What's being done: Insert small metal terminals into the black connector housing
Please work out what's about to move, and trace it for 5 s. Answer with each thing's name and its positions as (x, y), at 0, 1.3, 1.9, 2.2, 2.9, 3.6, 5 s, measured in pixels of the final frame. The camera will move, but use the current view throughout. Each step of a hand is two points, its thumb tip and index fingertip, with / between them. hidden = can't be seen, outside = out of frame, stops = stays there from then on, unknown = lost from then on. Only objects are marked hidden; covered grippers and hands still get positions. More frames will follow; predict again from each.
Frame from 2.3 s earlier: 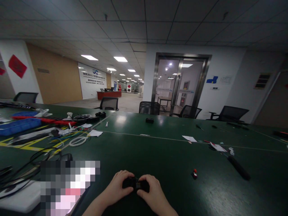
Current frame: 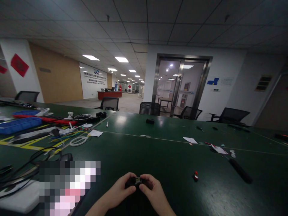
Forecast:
small metal terminal: (138, 181) (140, 179) (148, 172) (152, 169) (157, 167) (154, 168) (140, 180)
right hand: (140, 186)/(139, 178) (140, 182)/(140, 181) (148, 174)/(147, 171) (153, 171)/(153, 165) (158, 168)/(158, 164) (155, 169)/(154, 165) (140, 188)/(139, 177)

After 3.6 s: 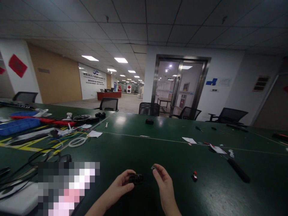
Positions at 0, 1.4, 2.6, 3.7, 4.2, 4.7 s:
small metal terminal: (153, 169) (139, 181) (139, 177) (139, 178) (138, 179) (139, 181)
right hand: (154, 169)/(153, 165) (140, 189)/(138, 178) (142, 183)/(142, 172) (140, 183)/(140, 174) (140, 184)/(140, 176) (139, 185)/(138, 181)

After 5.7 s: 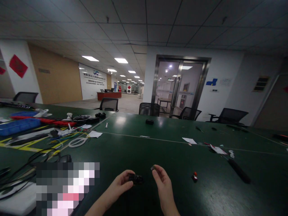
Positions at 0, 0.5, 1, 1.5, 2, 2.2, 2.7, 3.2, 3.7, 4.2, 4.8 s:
small metal terminal: (153, 169) (157, 168) (157, 167) (156, 167) (149, 171) (143, 176) (137, 180) (137, 180) (137, 180) (136, 182) (138, 180)
right hand: (154, 170)/(153, 166) (158, 168)/(158, 166) (158, 168)/(159, 166) (158, 168)/(158, 166) (149, 172)/(148, 170) (144, 177)/(143, 175) (139, 184)/(137, 181) (140, 185)/(137, 182) (140, 185)/(137, 184) (141, 192)/(137, 183) (142, 186)/(139, 180)

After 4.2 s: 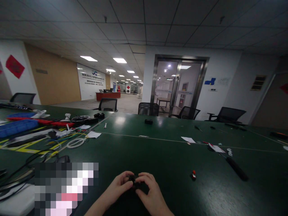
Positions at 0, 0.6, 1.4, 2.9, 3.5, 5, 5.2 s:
small metal terminal: (135, 182) (137, 179) (139, 177) (146, 171) (152, 168) (159, 167) (160, 166)
right hand: (139, 192)/(136, 183) (141, 185)/(138, 179) (142, 182)/(139, 177) (147, 172)/(146, 169) (152, 168)/(153, 165) (161, 167)/(161, 165) (161, 167)/(161, 165)

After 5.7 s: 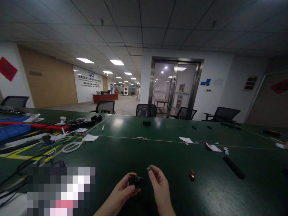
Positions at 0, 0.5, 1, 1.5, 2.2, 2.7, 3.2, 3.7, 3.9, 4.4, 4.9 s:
black connector housing: (136, 181) (134, 182) (135, 181) (135, 180) (135, 181) (133, 184) stops
small metal terminal: (149, 169) (138, 180) (138, 181) (138, 181) (139, 182) (138, 185) stops
left hand: (135, 186)/(136, 175) (135, 187)/(138, 177) (136, 185)/(138, 176) (136, 185)/(137, 175) (137, 186)/(136, 176) (133, 191)/(135, 179) (130, 193)/(135, 180) (130, 192)/(136, 181) (130, 192)/(136, 181) (130, 192)/(135, 181) (130, 191)/(136, 178)
right hand: (150, 171)/(150, 167) (140, 184)/(138, 178) (140, 184)/(137, 181) (141, 184)/(137, 181) (141, 187)/(137, 183) (139, 190)/(136, 186) (139, 195)/(136, 185) (140, 191)/(136, 186) (139, 190)/(135, 187) (139, 190)/(136, 186) (138, 192)/(135, 186)

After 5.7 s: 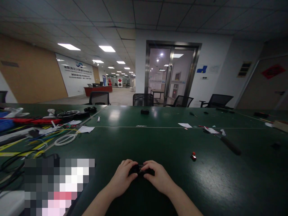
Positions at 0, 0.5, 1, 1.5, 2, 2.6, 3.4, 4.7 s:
small metal terminal: (141, 167) (142, 169) (141, 169) (140, 170) (141, 169) (147, 161) (155, 154) (140, 171)
right hand: (145, 177)/(141, 171) (146, 175)/(142, 165) (143, 174)/(141, 168) (143, 173)/(141, 171) (143, 171)/(141, 169) (148, 162)/(146, 161) (158, 153)/(156, 150) (143, 174)/(138, 169)

